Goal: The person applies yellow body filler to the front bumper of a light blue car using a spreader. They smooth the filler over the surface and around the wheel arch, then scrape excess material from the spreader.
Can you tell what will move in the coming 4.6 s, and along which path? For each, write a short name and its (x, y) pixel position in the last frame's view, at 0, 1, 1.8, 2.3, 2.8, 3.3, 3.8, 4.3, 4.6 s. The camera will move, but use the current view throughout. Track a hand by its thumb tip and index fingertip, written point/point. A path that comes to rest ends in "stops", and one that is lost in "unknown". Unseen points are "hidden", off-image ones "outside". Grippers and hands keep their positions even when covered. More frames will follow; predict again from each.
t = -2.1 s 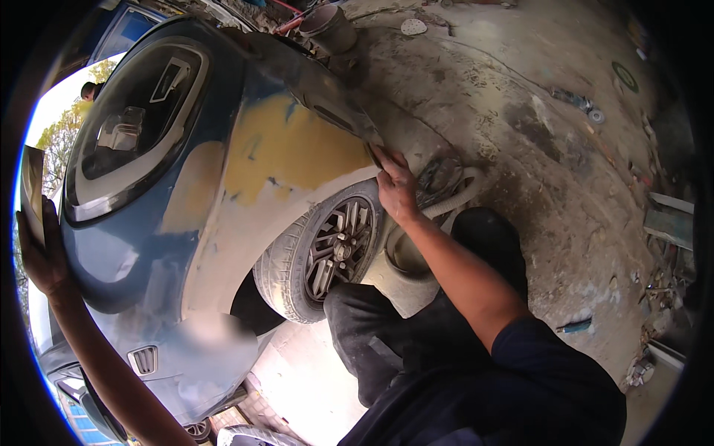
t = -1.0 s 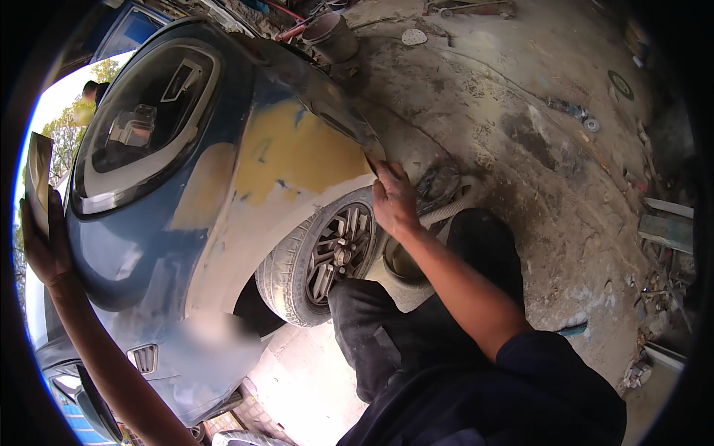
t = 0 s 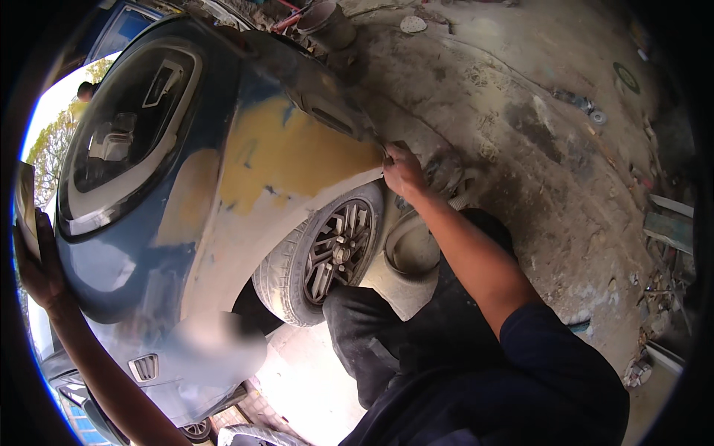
wide metal putty blade with a mound of yellow filler: hidden (244, 244) (73, 285) (52, 285) stops
small metal spreader with a yellow-smeared edge: (384, 155) (381, 224) (415, 170) (381, 138) (380, 148) (390, 167) (390, 148) (388, 167) (390, 188)
right hand: (388, 159)/(377, 138) (401, 244)/(372, 210) (415, 161)/(409, 157) (387, 142)/(382, 136) (384, 161)/(376, 142) (396, 171)/(387, 162) (391, 145)/(386, 135) (387, 170)/(382, 164) (395, 183)/(388, 172)

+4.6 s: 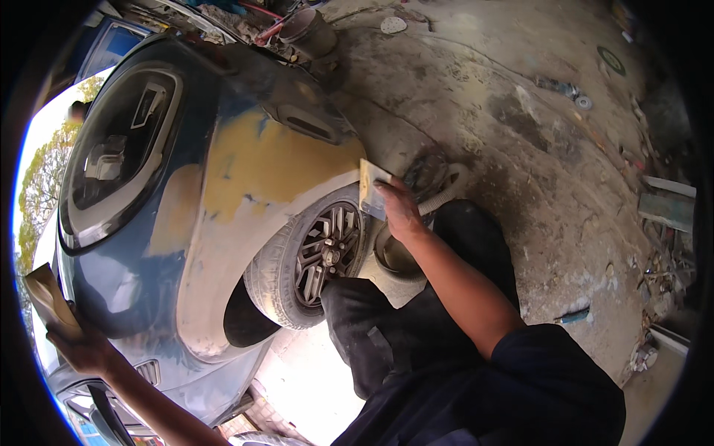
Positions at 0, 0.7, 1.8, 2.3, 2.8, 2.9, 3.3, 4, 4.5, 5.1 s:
small metal spreader with a yellow-smeared edge: (374, 188) (365, 186) (366, 194) (368, 195) (373, 216) (374, 200) (368, 182) (346, 188) (370, 177) (350, 201)
right hand: (378, 183)/(371, 173) (371, 177)/(367, 172) (385, 183)/(374, 171) (384, 183)/(375, 173) (380, 203)/(375, 199) (382, 190)/(378, 184) (372, 170)/(372, 165) (331, 199)/(331, 191) (370, 179)/(368, 171) (348, 216)/(352, 190)

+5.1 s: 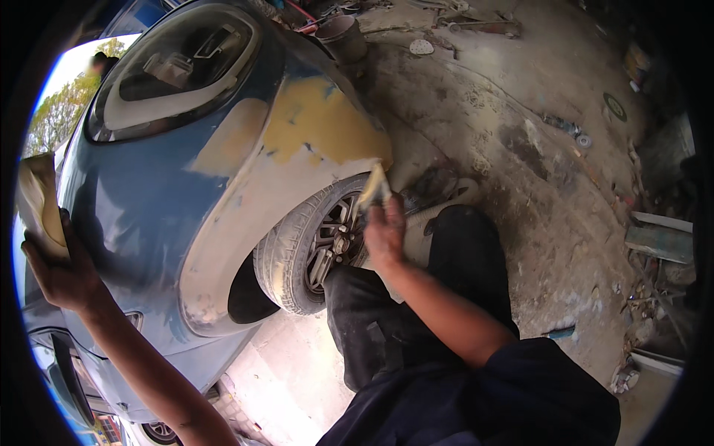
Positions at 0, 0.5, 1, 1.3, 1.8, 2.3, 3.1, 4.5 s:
small metal spreader with a yellow-smeared edge: (375, 190) (382, 177) (351, 185) (375, 181) (341, 181) (390, 172) (316, 204) (386, 163)
right hand: (371, 203)/(378, 180) (381, 174)/(379, 164) (338, 200)/(359, 164) (374, 195)/(376, 178) (332, 203)/(354, 162) (388, 180)/(388, 167) (319, 225)/(323, 183) (383, 164)/(382, 154)

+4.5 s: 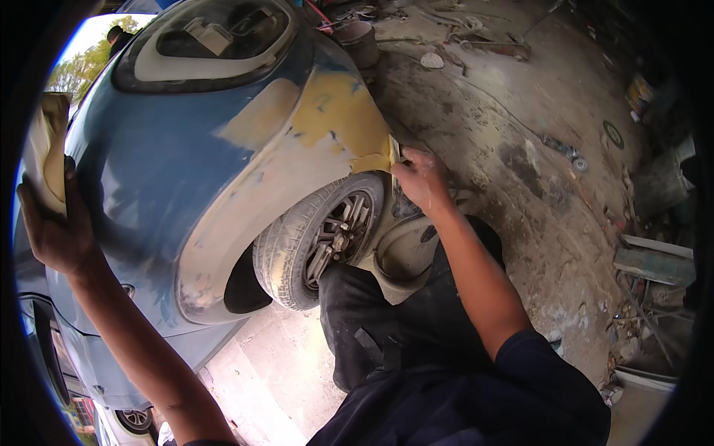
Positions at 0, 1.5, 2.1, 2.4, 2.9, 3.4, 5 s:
wide metal putty blade with a mound of yellow filler: (47, 152) (45, 163) (45, 160) (46, 162) (147, 184) (342, 258) (286, 301)
small metal spreader with a yellow-smeared edge: (396, 165) (393, 174) (360, 180) (341, 199) (408, 196) (396, 242) (360, 180)
right hand: (393, 166)/(392, 156) (385, 179)/(385, 179) (347, 199)/(364, 171) (342, 217)/(343, 196) (421, 199)/(415, 200) (403, 257)/(391, 233) (343, 192)/(367, 162)

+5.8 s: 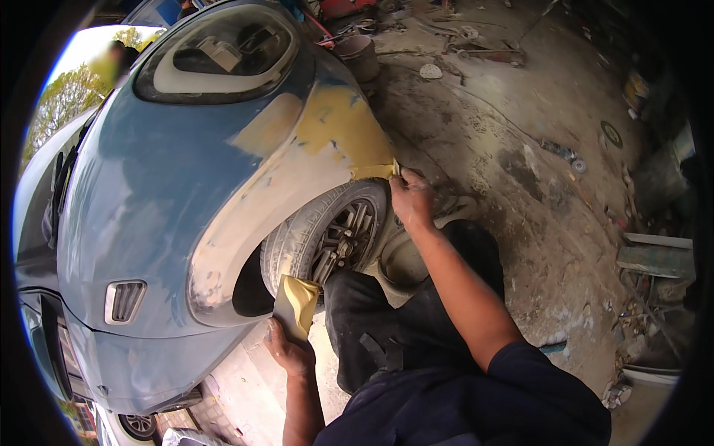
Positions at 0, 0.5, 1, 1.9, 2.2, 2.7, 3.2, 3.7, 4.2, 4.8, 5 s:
wide metal putty blade with a mound of yellow filler: (296, 306) (296, 303) (292, 310) (291, 303) (313, 289) (315, 270) (271, 283) (286, 303) (285, 303) (286, 310) (287, 313)
small metal spreader with a yellow-smeared edge: (396, 178) (350, 179) (397, 185) (332, 210) (343, 258) (355, 251) (330, 275) (302, 168) (295, 170) (333, 182) (317, 158)
left hand: (267, 320)/(282, 309) (267, 317)/(283, 308) (265, 323)/(279, 312) (260, 317)/(277, 305) (277, 300)/(292, 279) (282, 292)/(291, 271) (247, 313)/(259, 293) (261, 324)/(270, 302) (262, 322)/(269, 302) (262, 330)/(277, 317) (262, 332)/(276, 320)
right hand: (393, 176)/(395, 168) (366, 192)/(365, 170) (396, 184)/(392, 186) (336, 222)/(337, 200) (356, 265)/(344, 254) (373, 263)/(348, 251) (352, 286)/(329, 284) (310, 208)/(281, 200) (307, 207)/(274, 198) (342, 208)/(317, 206) (330, 177)/(302, 180)

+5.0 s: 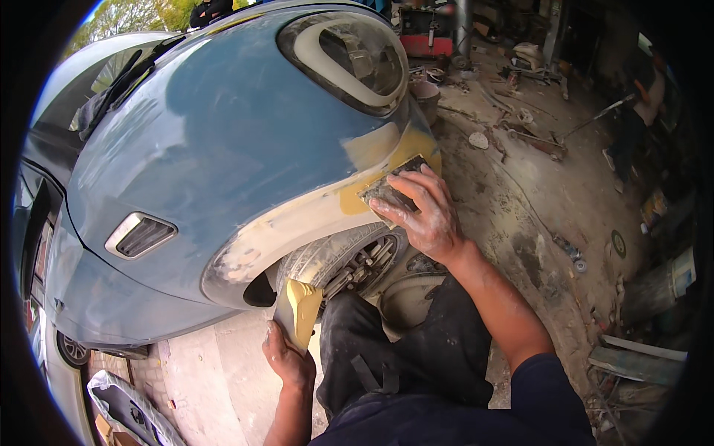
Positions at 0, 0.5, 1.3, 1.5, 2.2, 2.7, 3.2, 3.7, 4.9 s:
wide metal putty blade with a mound of yellow filler: (298, 313) (299, 311) (296, 320) (295, 321) (296, 324) (291, 325) (285, 333) (280, 335) (270, 336)
small metal spreader with a yellow-smeared edge: (394, 188) (386, 183) (353, 206) (345, 206) (332, 227) (318, 221) (302, 246) (288, 231) (290, 252)
left hand: (266, 323)/(284, 316) (268, 321)/(286, 318) (264, 332)/(283, 324) (265, 332)/(284, 326) (262, 336)/(285, 331) (258, 338)/(279, 331) (254, 349)/(274, 341) (250, 349)/(271, 342) (245, 351)/(262, 344)
right hand: (397, 209)/(375, 202) (389, 203)/(367, 198) (353, 230)/(329, 219) (342, 228)/(316, 215) (331, 251)/(305, 241) (315, 243)/(289, 236) (306, 272)/(277, 264) (287, 251)/(258, 246) (296, 273)/(266, 269)

